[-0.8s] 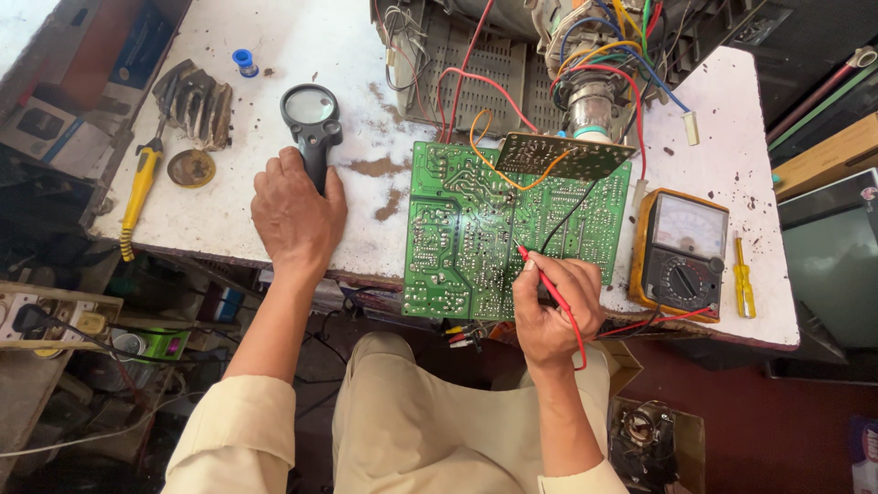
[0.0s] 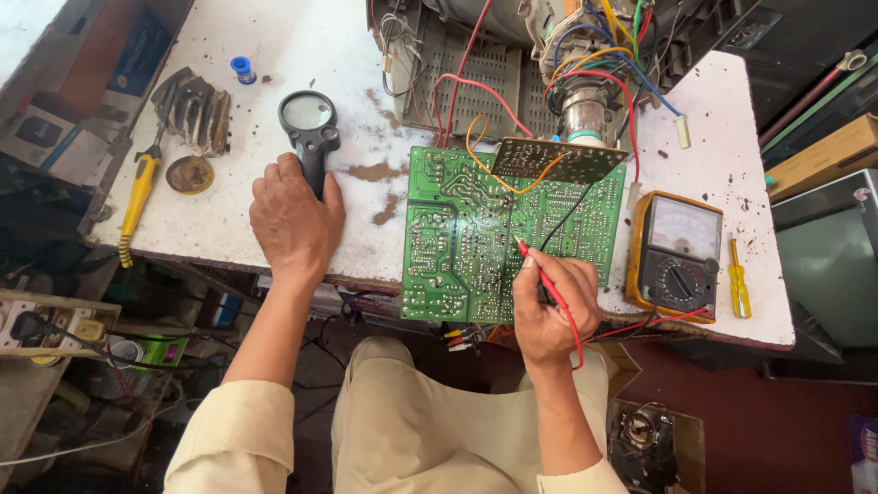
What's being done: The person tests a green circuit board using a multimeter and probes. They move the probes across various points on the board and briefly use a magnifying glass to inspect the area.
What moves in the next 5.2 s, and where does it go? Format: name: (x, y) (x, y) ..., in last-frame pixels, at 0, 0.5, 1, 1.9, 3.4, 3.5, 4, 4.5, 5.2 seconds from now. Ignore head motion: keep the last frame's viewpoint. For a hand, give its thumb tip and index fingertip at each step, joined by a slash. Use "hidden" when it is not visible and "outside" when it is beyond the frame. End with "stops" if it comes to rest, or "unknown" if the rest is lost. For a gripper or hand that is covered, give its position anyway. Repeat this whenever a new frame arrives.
red multimeter test probe: (546, 280) (544, 268) (540, 271) (537, 266) (546, 293) (542, 291) (529, 283) (529, 282) (565, 300)
right hand: (530, 259)/(535, 250) (529, 249)/(536, 239) (523, 253)/(530, 243) (522, 247)/(529, 236) (532, 274)/(536, 263) (528, 273)/(532, 261) (517, 266)/(520, 255) (516, 265)/(518, 257) (553, 283)/(554, 272)

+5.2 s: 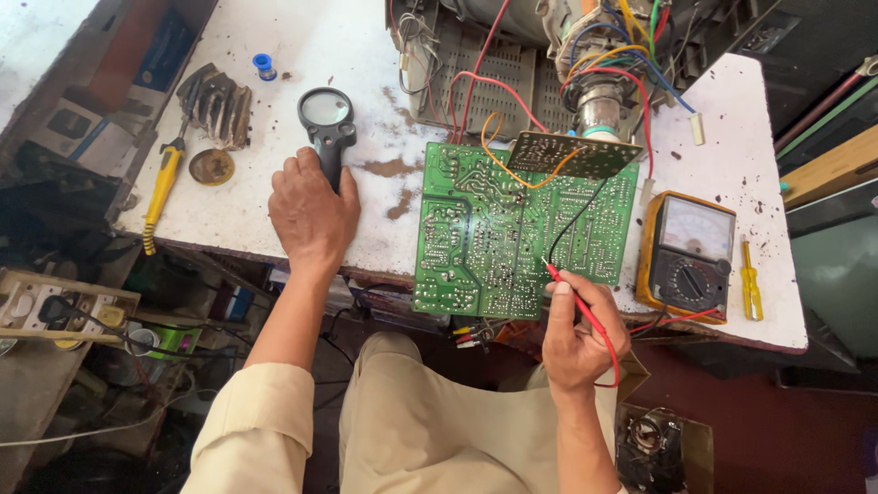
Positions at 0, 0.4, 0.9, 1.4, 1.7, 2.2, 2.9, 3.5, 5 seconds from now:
red multimeter test probe: (576, 301) (552, 290) (551, 273) (642, 326) (728, 298) (710, 285) (553, 283) (556, 268) (543, 268)
left hand: (347, 173)/(313, 162) (346, 172)/(313, 161) (348, 172)/(313, 162) (341, 176)/(308, 171) (338, 174)/(306, 170) (341, 173)/(309, 165) (344, 171)/(310, 160) (346, 176)/(311, 165) (332, 184)/(299, 180)
right hand: (564, 283)/(565, 272) (538, 272)/(542, 261) (538, 254)/(541, 244) (634, 300)/(637, 281) (687, 279)/(705, 269) (686, 276)/(690, 268) (535, 274)/(535, 259) (540, 251)/(540, 244) (528, 251)/(528, 243)

